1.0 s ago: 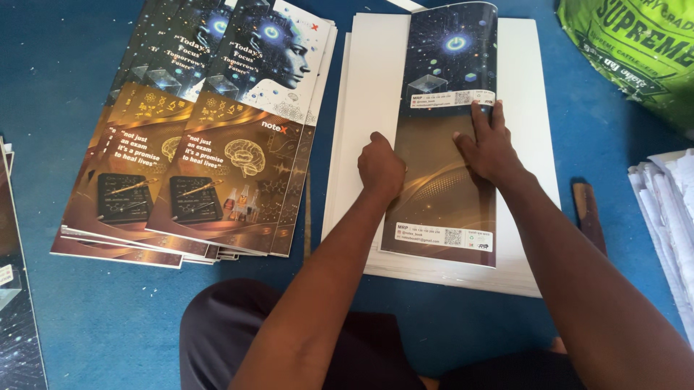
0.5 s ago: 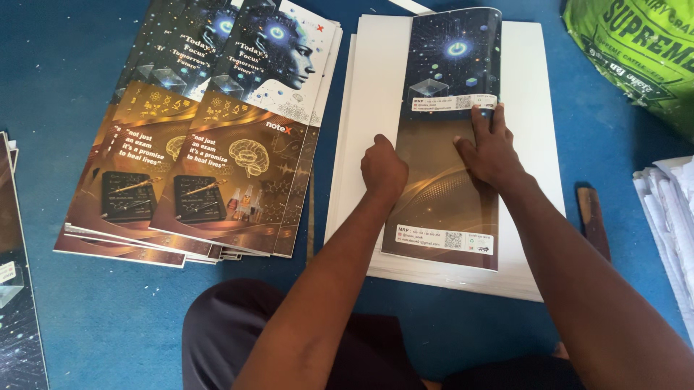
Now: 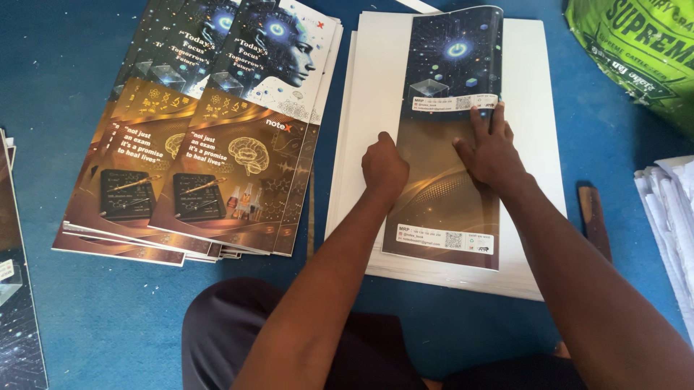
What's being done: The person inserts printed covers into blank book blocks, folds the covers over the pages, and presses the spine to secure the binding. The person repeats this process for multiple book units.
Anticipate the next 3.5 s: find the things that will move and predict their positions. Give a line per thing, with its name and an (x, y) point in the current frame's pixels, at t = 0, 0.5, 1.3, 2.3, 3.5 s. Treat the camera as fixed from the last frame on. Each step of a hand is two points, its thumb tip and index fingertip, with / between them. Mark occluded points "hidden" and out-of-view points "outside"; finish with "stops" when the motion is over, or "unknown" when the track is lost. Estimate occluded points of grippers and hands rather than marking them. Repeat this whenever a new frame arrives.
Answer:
brown wooden pressing stick: (593, 220) (593, 220) (593, 220) (596, 222) (494, 156)
left hand: (395, 160)/(390, 150) (401, 157)/(402, 142) (422, 168)/(419, 130) (419, 177)/(429, 139) (420, 168)/(429, 141)
right hand: (455, 142)/(475, 106) (454, 143)/(474, 110) (450, 146)/(468, 116) (592, 225)/(607, 224) (501, 171)/(492, 146)

